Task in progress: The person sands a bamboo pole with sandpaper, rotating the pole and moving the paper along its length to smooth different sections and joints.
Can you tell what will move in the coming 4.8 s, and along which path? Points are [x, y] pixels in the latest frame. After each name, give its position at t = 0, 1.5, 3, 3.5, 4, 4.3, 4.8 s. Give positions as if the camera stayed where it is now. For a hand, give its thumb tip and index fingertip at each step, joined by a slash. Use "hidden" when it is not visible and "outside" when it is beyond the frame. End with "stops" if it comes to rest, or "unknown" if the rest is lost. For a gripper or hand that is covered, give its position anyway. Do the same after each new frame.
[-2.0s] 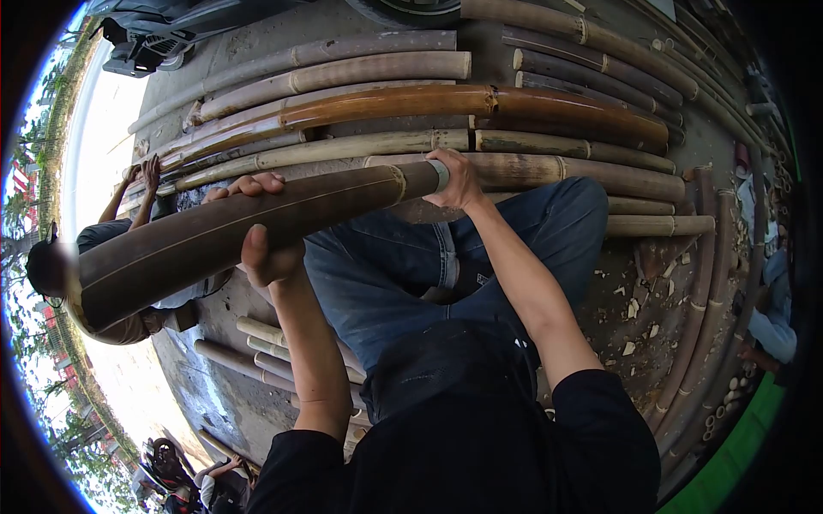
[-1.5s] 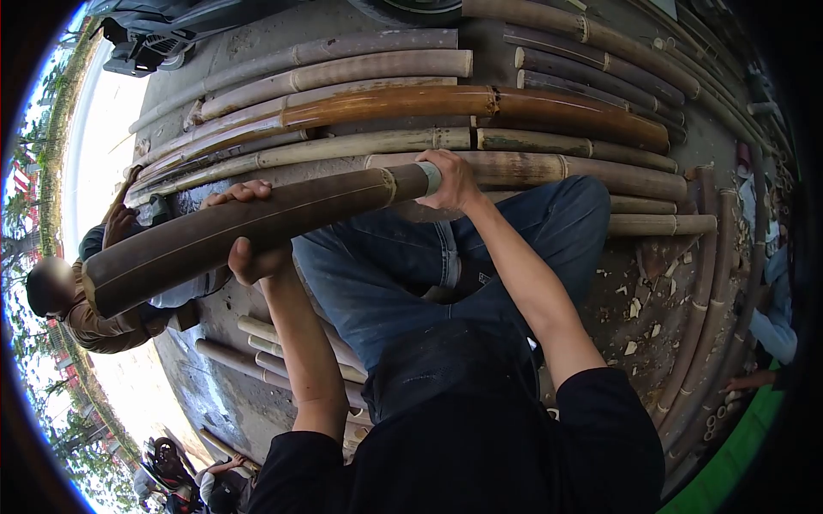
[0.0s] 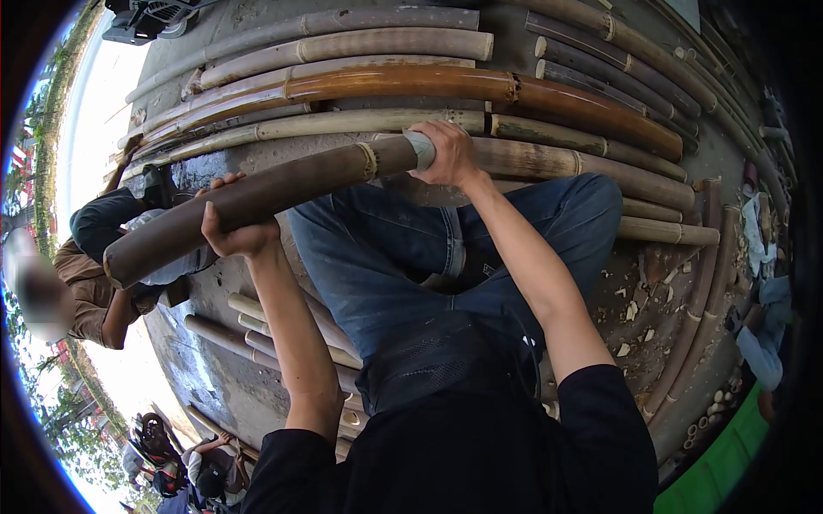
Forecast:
dark brown bamboo pole: [285, 186] [294, 200] [291, 212] [291, 202] [284, 215] [295, 195] [294, 187]
piece of sandpaper: [422, 150] [520, 138] [506, 140] [527, 149] [426, 155] [474, 134] [443, 140]
left hand: [206, 211]/[202, 184] [212, 263]/[198, 186] [234, 261]/[204, 192] [220, 260]/[189, 191] [218, 268]/[188, 201] [236, 257]/[204, 184] [189, 217]/[191, 185]
right hand: [416, 162]/[419, 130] [510, 149]/[518, 122] [501, 166]/[498, 158] [488, 152]/[488, 132] [425, 166]/[416, 159] [467, 141]/[458, 120] [424, 164]/[425, 130]

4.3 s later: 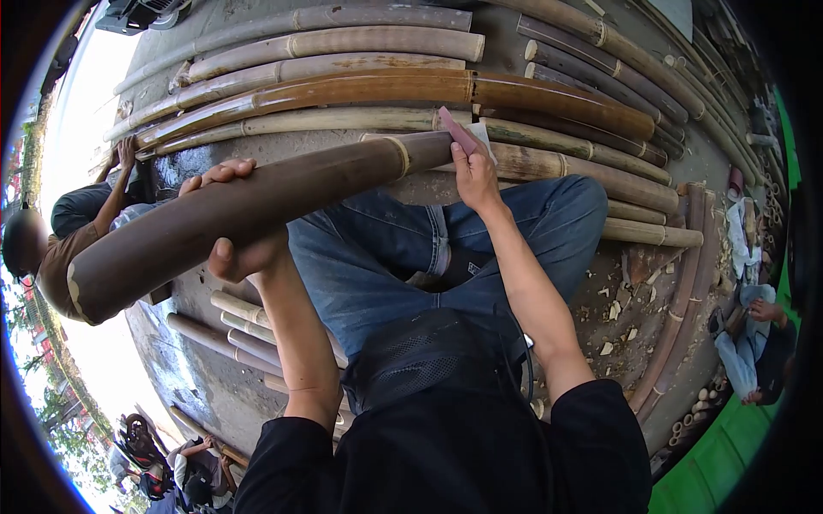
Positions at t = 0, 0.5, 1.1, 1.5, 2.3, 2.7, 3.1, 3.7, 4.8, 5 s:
piece of sandpaper: [463, 134] [432, 139] [438, 145] [400, 138] [468, 137] [457, 144] [444, 146] [449, 146] [475, 152] [449, 142]
left hand: [224, 252]/[193, 176] [177, 210]/[179, 177] [179, 215]/[177, 174] [179, 212]/[180, 169] [181, 219]/[181, 179] [180, 215]/[180, 175] [183, 225]/[184, 185] stops
right hand: [456, 140]/[447, 119] [413, 162]/[414, 128] [464, 126]/[432, 120] [400, 139]/[394, 127] [448, 133]/[449, 112] [456, 136]/[455, 116] [445, 140]/[445, 116] [447, 142]/[442, 120] [462, 141]/[467, 119] [434, 150]/[448, 114]

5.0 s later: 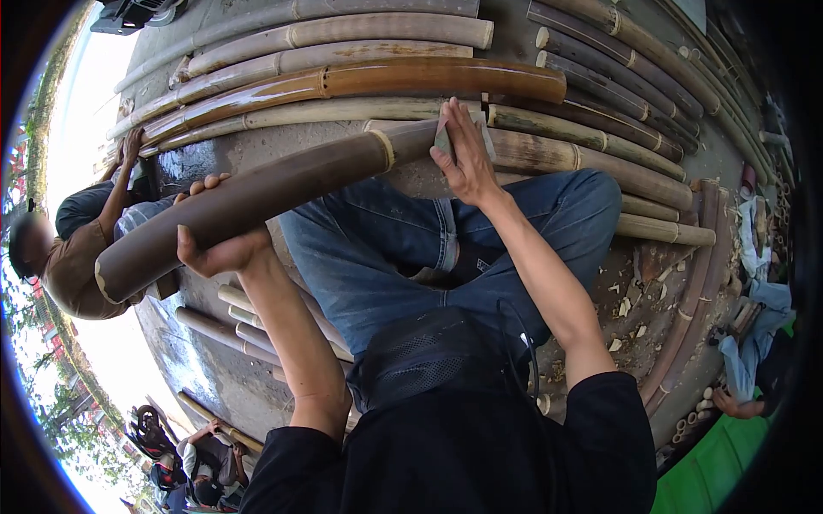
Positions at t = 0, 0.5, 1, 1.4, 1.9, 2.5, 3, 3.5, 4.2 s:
dark brown bamboo pole: [288, 182] [303, 186] [310, 178] [295, 184] [275, 179] [286, 180] [289, 188] stops
piece of sandpaper: [457, 135] [440, 173] [440, 173] [440, 173] [499, 177] [478, 118] [451, 117] [445, 130] [381, 157]
left hand: [181, 236]/[180, 192] [204, 242]/[204, 207] [207, 232]/[208, 196] [194, 246]/[193, 206] [171, 256]/[159, 203] [186, 236]/[175, 172] [187, 245]/[176, 195] [187, 244]/[174, 190] [203, 254]/[182, 194]
right hand: [440, 143]/[455, 105] [473, 162]/[476, 119] [473, 146]/[479, 105] [458, 178]/[471, 159] [518, 142]/[516, 143] [442, 120]/[434, 95] [445, 107]/[444, 94] [429, 121]/[436, 106] [375, 156]/[380, 127]

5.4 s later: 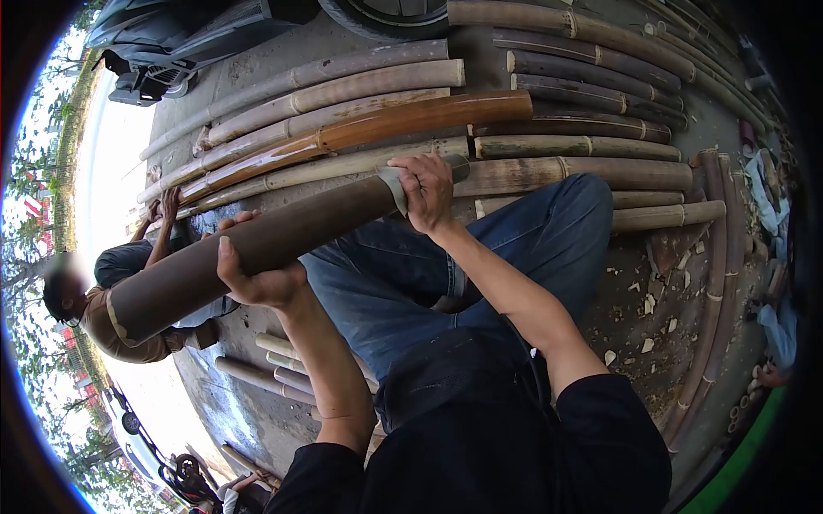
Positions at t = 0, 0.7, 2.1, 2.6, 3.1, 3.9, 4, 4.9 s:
dark brown bamboo pole: [306, 225] [306, 233] [310, 234] [305, 227] [302, 232] [310, 206] [326, 198] [455, 34]
piece of sandpaper: [395, 188] [374, 203] [493, 141] [410, 220] [429, 203] [458, 183] [447, 171] [452, 57]
left hand: [222, 245]/[214, 225] [222, 271]/[213, 239] [228, 271]/[214, 244] [222, 261]/[230, 234] [220, 268]/[225, 242] [210, 285]/[219, 254] [229, 270]/[241, 240] [302, 212]/[327, 172]
right hand: [401, 173]/[397, 166] [383, 190]/[381, 182] [506, 123]/[498, 133] [418, 198]/[408, 151] [441, 180]/[439, 142] [460, 144]/[428, 147] [453, 124]/[419, 143] [432, 2]/outside

